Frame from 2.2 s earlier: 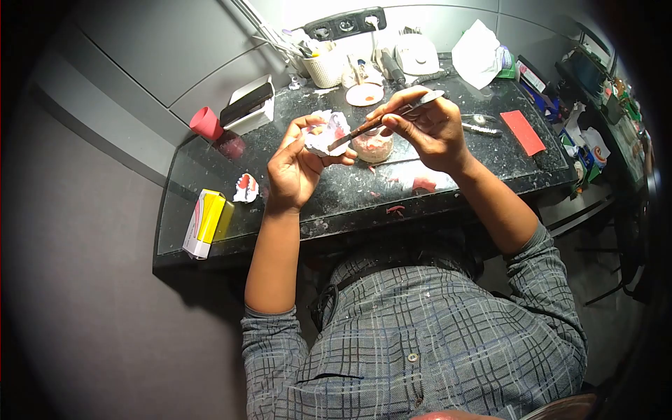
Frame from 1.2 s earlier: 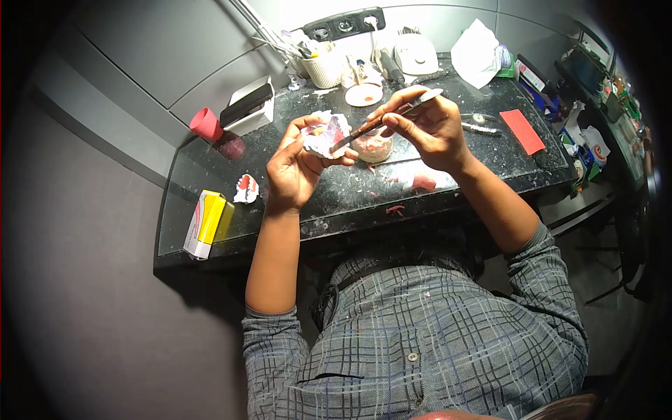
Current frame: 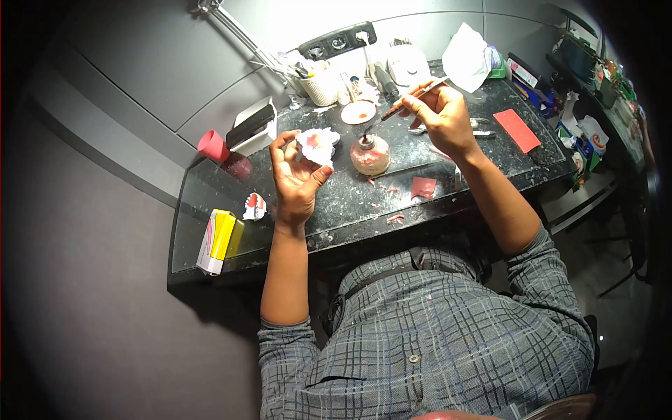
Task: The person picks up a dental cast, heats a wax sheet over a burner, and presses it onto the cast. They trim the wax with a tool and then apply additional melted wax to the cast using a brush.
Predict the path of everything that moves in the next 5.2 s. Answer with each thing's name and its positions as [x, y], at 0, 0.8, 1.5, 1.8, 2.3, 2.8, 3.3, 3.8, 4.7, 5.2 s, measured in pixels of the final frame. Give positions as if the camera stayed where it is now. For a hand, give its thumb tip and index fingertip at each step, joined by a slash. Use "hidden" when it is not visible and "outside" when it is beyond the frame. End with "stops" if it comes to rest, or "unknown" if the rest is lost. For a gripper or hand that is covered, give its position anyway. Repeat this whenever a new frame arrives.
white dental cast with pink wax: [316, 147] [321, 147] [324, 148] [324, 149] [326, 153] [323, 162] [327, 163] [326, 164] [320, 168] [320, 168]
metal wax knife with brown handle: [405, 103] [404, 103] [406, 95] [405, 96] [407, 100] [403, 104] [386, 120] [385, 126] [403, 103] [403, 102]
left hand: [332, 165]/[296, 129] [320, 153]/[308, 128] [316, 155]/[312, 130] [318, 155]/[313, 129] [308, 155]/[321, 135] [295, 154]/[328, 143] [298, 154]/[332, 144] [296, 155]/[334, 146] [319, 162]/[336, 151] [320, 164]/[333, 153]
right hand: [406, 96]/[406, 95] [402, 99]/[404, 94] [411, 89]/[411, 88] [407, 92]/[409, 90] [410, 90]/[410, 89] [408, 95]/[409, 91] [391, 117]/[388, 109] [388, 128]/[387, 117] [404, 96]/[404, 95] [405, 96]/[405, 95]

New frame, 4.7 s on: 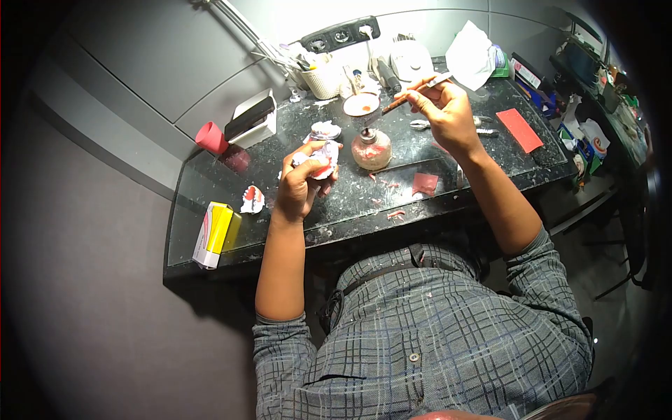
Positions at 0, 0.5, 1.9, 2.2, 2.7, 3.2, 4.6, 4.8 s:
metal wax knife with brown handle: [407, 98] [407, 97] [388, 115] [382, 122] [408, 91] [410, 95] [380, 135] [381, 135]
left hand: [320, 155]/[337, 144] [322, 157]/[335, 146] [291, 134]/[334, 143] [292, 133]/[335, 146] [292, 133]/[338, 145] [291, 133]/[339, 145] [301, 135]/[339, 151] [301, 134]/[340, 151]
right hand: [409, 91]/[409, 90] [409, 91]/[409, 89] [396, 112]/[394, 102] [386, 125]/[385, 115] [410, 84]/[410, 82] [412, 86]/[412, 85] [379, 134]/[379, 127] [380, 136]/[378, 129]

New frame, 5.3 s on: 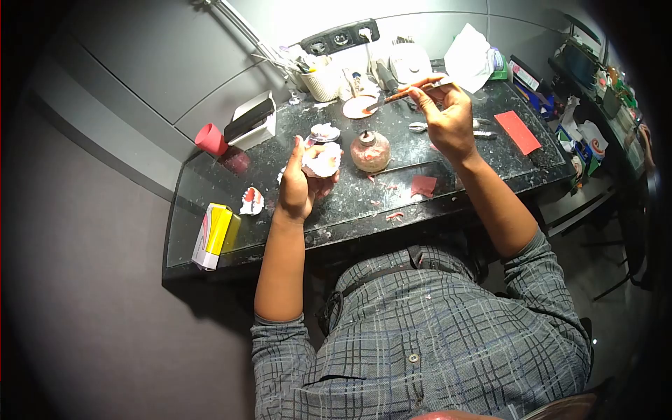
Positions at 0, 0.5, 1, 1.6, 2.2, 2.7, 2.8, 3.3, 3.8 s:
white dental cast with pink wax: [321, 160] [323, 160] [322, 160] [319, 155] [327, 151] [327, 151] [326, 151] [322, 147] [328, 144]
metal wax knife with brown handle: [407, 93] [390, 116] [378, 134] [380, 135] [388, 123] [383, 131] [383, 132] [411, 102] [407, 105]
left hand: [293, 135]/[337, 150] [296, 136]/[338, 150] [294, 136]/[334, 154] [296, 136]/[330, 151] [301, 138]/[334, 137] [299, 138]/[331, 136] [299, 139]/[332, 137] [298, 137]/[325, 135] [329, 154]/[328, 132]
right hand: [413, 88]/[412, 84] [395, 109]/[395, 102] [376, 138]/[375, 127] [378, 134]/[380, 128] [389, 124]/[388, 113] [381, 133]/[382, 123] [381, 135]/[382, 124] [408, 99]/[409, 95] [410, 102]/[411, 95]

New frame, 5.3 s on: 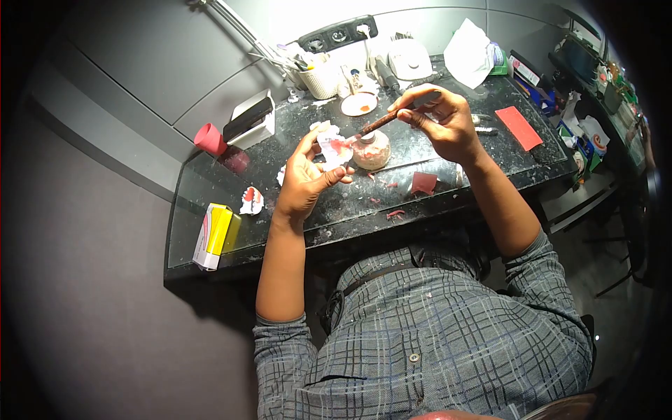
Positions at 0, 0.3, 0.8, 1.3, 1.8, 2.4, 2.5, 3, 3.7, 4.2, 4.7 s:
metal wax knife with brown handle: [391, 117] [389, 118] [386, 122] [410, 99] [411, 89] [399, 110] [389, 120] [376, 128] [374, 134] [374, 139] [375, 140]
left hand: [347, 166]/[329, 122] [347, 166]/[328, 122] [347, 166]/[329, 121] [349, 165]/[326, 121] [345, 161]/[323, 123] [362, 174]/[331, 131] [364, 177]/[332, 135] [364, 175]/[337, 133] [366, 177]/[336, 133] stops
right hand: [402, 114]/[400, 103] [400, 114]/[399, 105] [395, 118]/[395, 108] [418, 86]/[419, 85] [420, 80]/[422, 78] [406, 101]/[409, 95] [395, 114]/[397, 105] [380, 124]/[383, 114] [377, 135]/[382, 126] [378, 138]/[379, 129] [380, 140]/[380, 130]

